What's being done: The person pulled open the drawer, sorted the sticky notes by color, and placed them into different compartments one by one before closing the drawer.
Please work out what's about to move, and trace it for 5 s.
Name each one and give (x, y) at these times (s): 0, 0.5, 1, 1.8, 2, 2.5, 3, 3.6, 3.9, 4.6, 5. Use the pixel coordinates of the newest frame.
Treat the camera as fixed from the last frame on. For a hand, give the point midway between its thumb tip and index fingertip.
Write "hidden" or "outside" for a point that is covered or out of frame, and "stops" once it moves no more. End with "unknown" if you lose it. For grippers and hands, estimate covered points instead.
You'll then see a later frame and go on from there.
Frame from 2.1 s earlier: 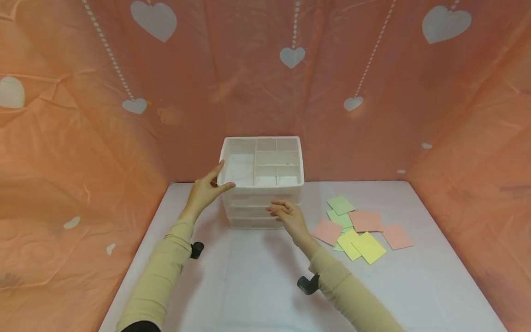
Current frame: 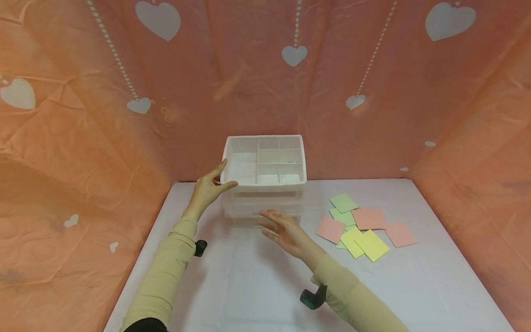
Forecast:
right hand: (265, 214) (265, 222) (264, 231) (265, 233) (265, 234) (277, 232) (323, 205) (340, 210) (341, 217) (337, 226) (336, 228)

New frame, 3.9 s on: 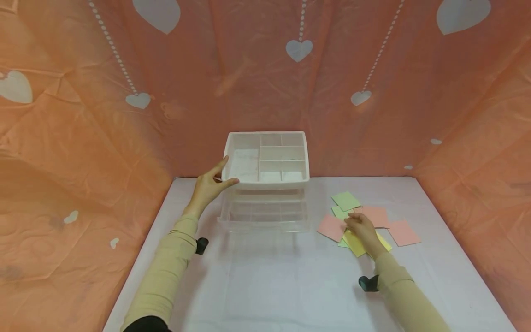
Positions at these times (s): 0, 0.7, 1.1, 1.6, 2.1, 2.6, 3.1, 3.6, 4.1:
pink sticky note: (332, 228) (333, 228) (333, 228) (333, 229) (332, 228) (337, 221) (344, 202) (327, 189) (294, 190)
right hand: (343, 216) (339, 224) (339, 227) (339, 228) (340, 224) (349, 219) (358, 200) (343, 189) (311, 183)

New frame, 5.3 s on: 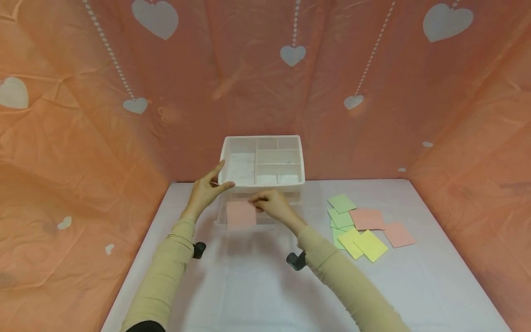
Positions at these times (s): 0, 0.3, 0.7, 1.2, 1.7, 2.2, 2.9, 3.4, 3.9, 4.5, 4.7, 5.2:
right hand: (249, 202) (247, 203) (247, 205) (245, 204) (260, 195) (308, 184) (373, 203) (395, 223) (401, 240) (402, 239) (407, 237) (412, 234)

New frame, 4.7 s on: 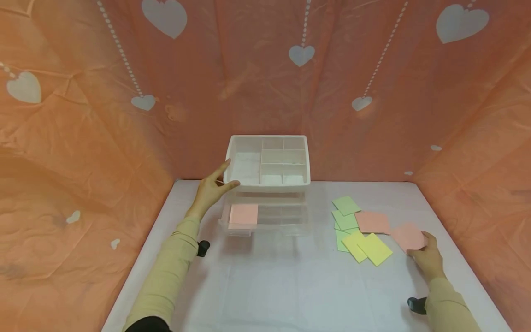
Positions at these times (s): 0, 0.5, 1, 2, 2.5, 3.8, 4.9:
pink sticky note: (408, 237) (409, 235) (402, 217) (371, 186) (344, 177) (275, 193) (270, 212)
right hand: (414, 242) (419, 239) (411, 218) (384, 188) (357, 178) (286, 189) (277, 204)

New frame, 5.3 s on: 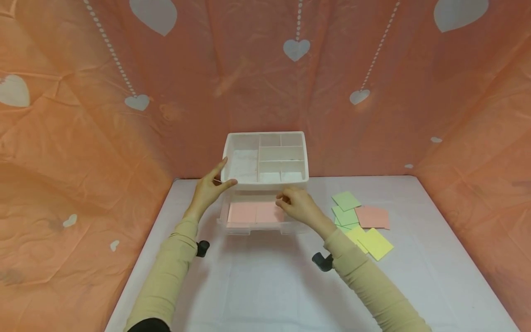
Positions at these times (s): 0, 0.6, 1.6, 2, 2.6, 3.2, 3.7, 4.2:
right hand: (274, 202) (276, 200) (357, 195) (370, 205) (373, 222) (378, 222) (381, 218) (382, 208)

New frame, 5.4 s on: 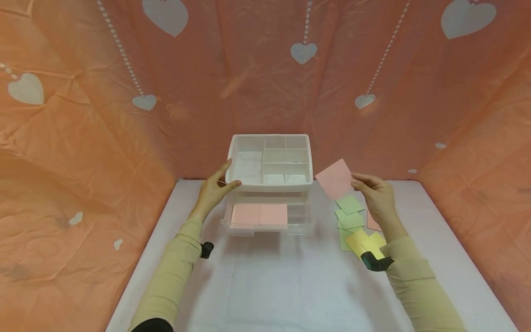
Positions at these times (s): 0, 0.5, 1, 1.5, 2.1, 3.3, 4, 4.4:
pink sticky note: (336, 180) (301, 189) (291, 207) (292, 213) stops
right hand: (349, 178) (313, 180) (295, 194) (295, 201) (295, 201) (314, 187) (367, 184) (380, 200)

